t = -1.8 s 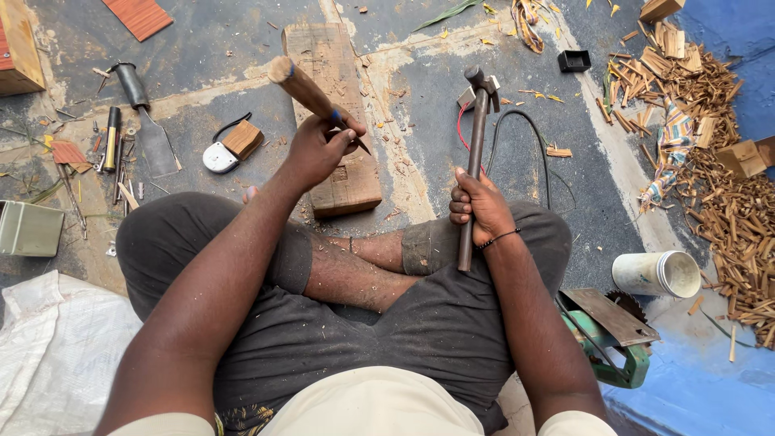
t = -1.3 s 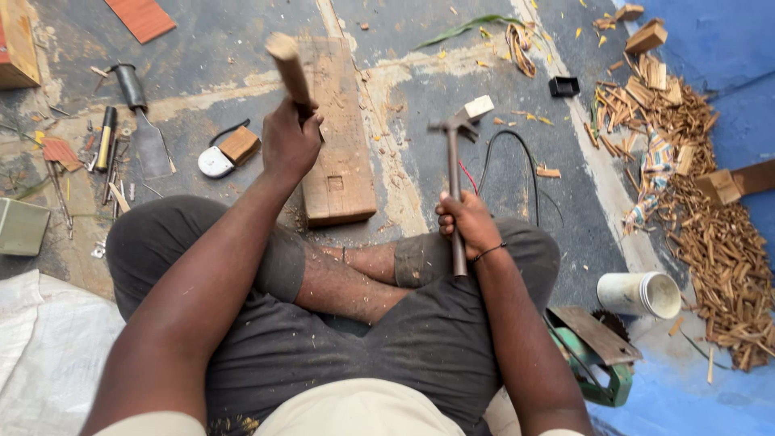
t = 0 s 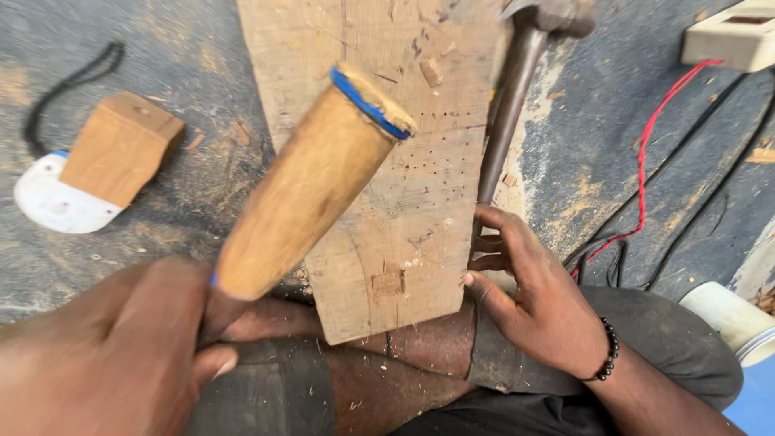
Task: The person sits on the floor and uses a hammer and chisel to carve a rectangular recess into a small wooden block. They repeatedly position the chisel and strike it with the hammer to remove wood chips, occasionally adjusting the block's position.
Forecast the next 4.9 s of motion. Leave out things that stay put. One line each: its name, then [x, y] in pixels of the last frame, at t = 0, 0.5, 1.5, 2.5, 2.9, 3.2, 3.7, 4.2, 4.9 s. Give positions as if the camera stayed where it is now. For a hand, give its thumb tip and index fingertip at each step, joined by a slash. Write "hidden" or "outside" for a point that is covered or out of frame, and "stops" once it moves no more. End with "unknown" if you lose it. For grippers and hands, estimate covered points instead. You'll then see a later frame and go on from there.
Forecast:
narrow chisel with wooden handle: [236, 291] [179, 139] outside outside stops
metal claw hammer: [500, 133] [451, 137] stops
small wooden block: [121, 148] [121, 148] [121, 148] [219, 258] outside outside [355, 346] [363, 283] [354, 292]
left hand: [244, 342]/[214, 292] [181, 238]/[141, 203] [108, 40]/outside [228, 235]/[185, 170] [247, 427]/outside [123, 343]/outside [348, 327]/[342, 294] [351, 294]/[354, 250] [338, 299]/[350, 261]
right hand: [469, 279]/[473, 211] [463, 240]/[499, 170] [398, 347]/[390, 311] outside/[379, 418] outside outside outside outside outside/[345, 435]

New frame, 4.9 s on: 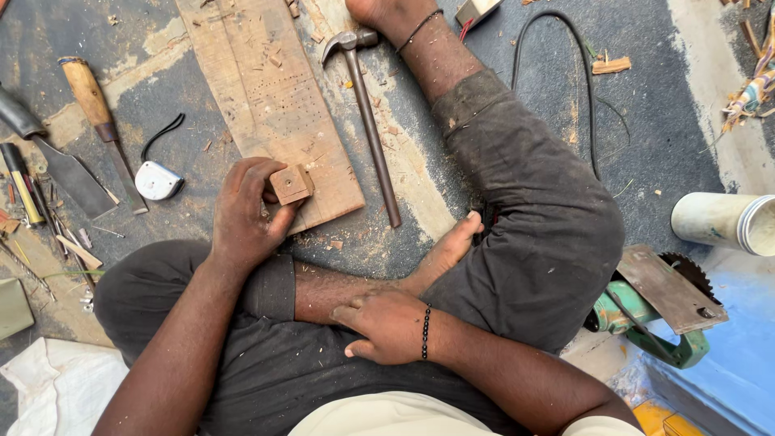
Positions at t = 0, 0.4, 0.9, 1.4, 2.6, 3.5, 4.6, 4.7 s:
metal claw hammer: [369, 125] [369, 125] [369, 125] [369, 125] [369, 125] [402, 129] [441, 164] [440, 162]
small wooden block: [291, 185] [290, 183] [295, 188] [317, 173] [279, 205] [306, 208] [265, 317] [264, 326]
left hand: [292, 200]/[281, 164] [297, 200]/[280, 167] [289, 218]/[276, 159] [308, 208]/[292, 141] [255, 197]/[289, 143] [300, 182]/[312, 167] [272, 259]/[269, 230] [275, 265]/[267, 238]
right hand: [350, 356]/[338, 316] [353, 351]/[340, 310] [351, 349]/[338, 311] [359, 335]/[357, 314] [366, 275]/[363, 273] [402, 209]/[418, 189] [455, 209]/[474, 209] [452, 207]/[470, 208]

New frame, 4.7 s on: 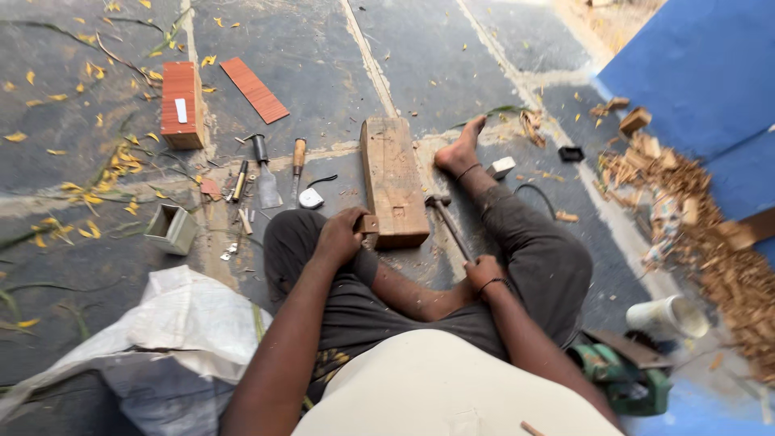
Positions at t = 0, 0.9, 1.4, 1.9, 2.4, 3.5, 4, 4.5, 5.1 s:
metal claw hammer: [455, 234] [713, 117] [530, 117] [553, 106] [619, 130] [587, 141] [534, 98] [564, 140] [587, 126]
small wooden block: [368, 225] [398, 182] [401, 176] [401, 177] [410, 177] stops
wide chisel with black handle: [264, 170] [264, 170] [264, 170] [264, 170] [267, 136] [384, 132] [432, 117] stops
left hand: [360, 235]/[366, 215] [390, 200]/[394, 180] [398, 199]/[401, 176] [399, 203]/[402, 171] [289, 151]/[268, 143] [386, 126]/[374, 121] [450, 125]/[435, 130] [444, 121]/[433, 118] [446, 126]/[437, 132]
right hand: [460, 262]/[470, 270] [717, 84]/[701, 109] [519, 108]/[506, 130] [534, 97]/[530, 122] [631, 94]/[605, 121] [599, 95]/[594, 119] [523, 132]/[538, 136] [557, 94]/[554, 115] [619, 69]/[615, 89]

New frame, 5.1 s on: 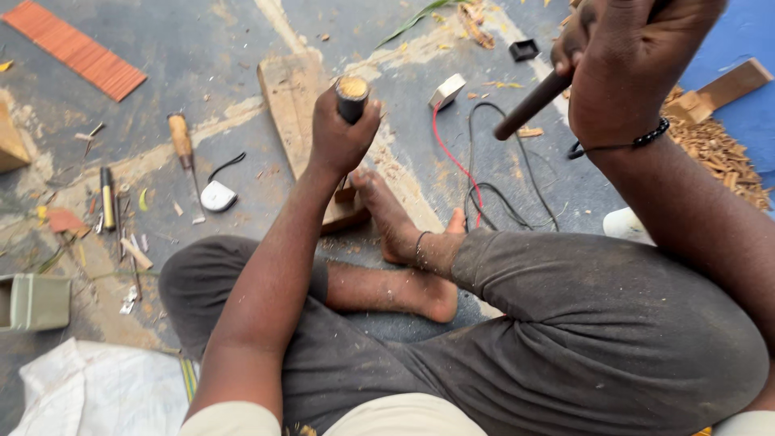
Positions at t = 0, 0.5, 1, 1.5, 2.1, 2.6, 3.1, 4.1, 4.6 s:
metal claw hammer: [563, 79] [573, 59] [550, 39] [487, 71] [493, 62] [521, 71] [548, 106] [560, 128] [549, 135]
wide chisel with black handle: [349, 121] [355, 123] [352, 131] [303, 134] [308, 118] [331, 115] [338, 111] [353, 118] [350, 128]
left hand: [375, 103]/[366, 112] [383, 106]/[372, 110] [373, 114]/[361, 114] [336, 108]/[327, 120] [345, 95]/[336, 105] [370, 92]/[358, 103] [371, 93]/[360, 99] [370, 95]/[358, 100] [366, 104]/[354, 102]
right hand: outside/[598, 20] [525, 23]/[539, 34] [530, 68]/[558, 56] [476, 107]/[498, 90] [477, 90]/[495, 83] [484, 65]/[504, 72] [532, 39]/[533, 71] [477, 120]/[494, 107] [497, 70]/[517, 64]

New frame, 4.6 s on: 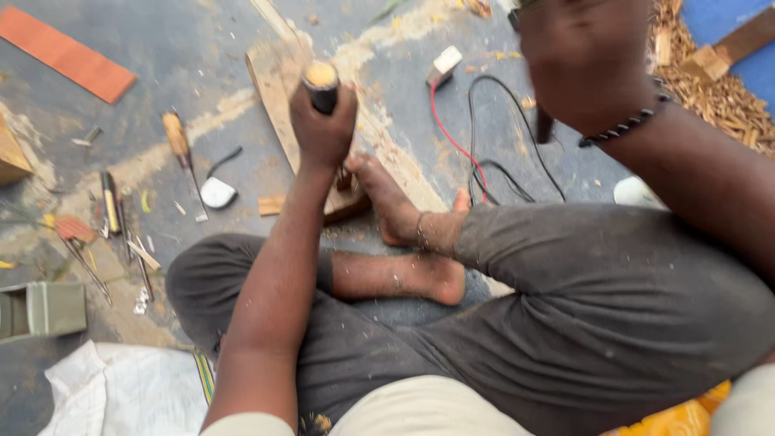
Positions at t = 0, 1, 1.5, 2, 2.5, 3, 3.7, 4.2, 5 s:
metal claw hammer: [546, 97] [533, 104] [426, 80] [424, 62] [441, 44] [443, 43] [440, 51] [438, 45] [471, 29]
small wooden block: [344, 180] [344, 180] [344, 180] [344, 180] [344, 180] [322, 179] [333, 173] [334, 168] [317, 172]
wide chisel with black handle: [326, 111] [323, 104] [332, 103] [309, 119] [277, 161] [282, 153] [279, 152] [281, 164] [282, 178]
left hand: [350, 83]/[337, 81] [346, 78]/[337, 80] [360, 81]/[348, 83] [331, 99]/[319, 99] [323, 167]/[321, 147] [318, 178]/[339, 152] [315, 155]/[335, 140] [338, 181]/[322, 148] [311, 162]/[288, 155]
right hand: [483, 30]/[506, 20] outside/[511, 30] [442, 105]/[458, 79] [445, 98]/[464, 72] [461, 83]/[477, 55] [459, 82]/[476, 55] [457, 85]/[478, 60] [462, 84]/[480, 61] [482, 67]/[500, 55]

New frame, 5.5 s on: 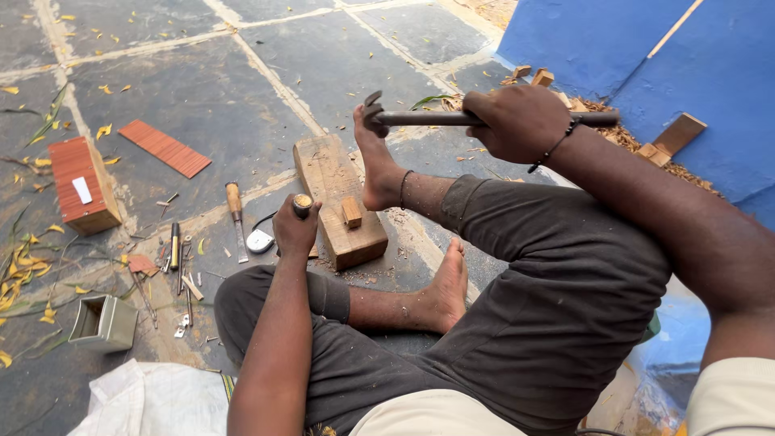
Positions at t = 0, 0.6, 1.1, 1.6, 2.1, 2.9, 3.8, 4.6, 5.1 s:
metal claw hammer: [472, 119] [476, 113] [449, 160] [389, 225] [388, 227] [388, 226] [461, 100] [414, 189] [411, 195]
wide chisel with black handle: [300, 216] [310, 220] [303, 187] [307, 163] [306, 160] [314, 162] [325, 164] [302, 165] [305, 168]
left hand: [320, 203]/[303, 206] [332, 209]/[317, 204] [319, 171]/[313, 174] [328, 148]/[322, 158] [328, 145]/[321, 154] [334, 149]/[326, 157] [342, 148]/[335, 151] [326, 151]/[319, 159] [327, 153]/[321, 164]
right hand: [469, 131]/[479, 116] [474, 127]/[489, 112] [446, 185]/[445, 191] [382, 236]/[384, 239] [383, 236]/[382, 238] [380, 233]/[383, 238] [446, 70]/[451, 71] [406, 190]/[412, 198] [403, 191]/[408, 198]

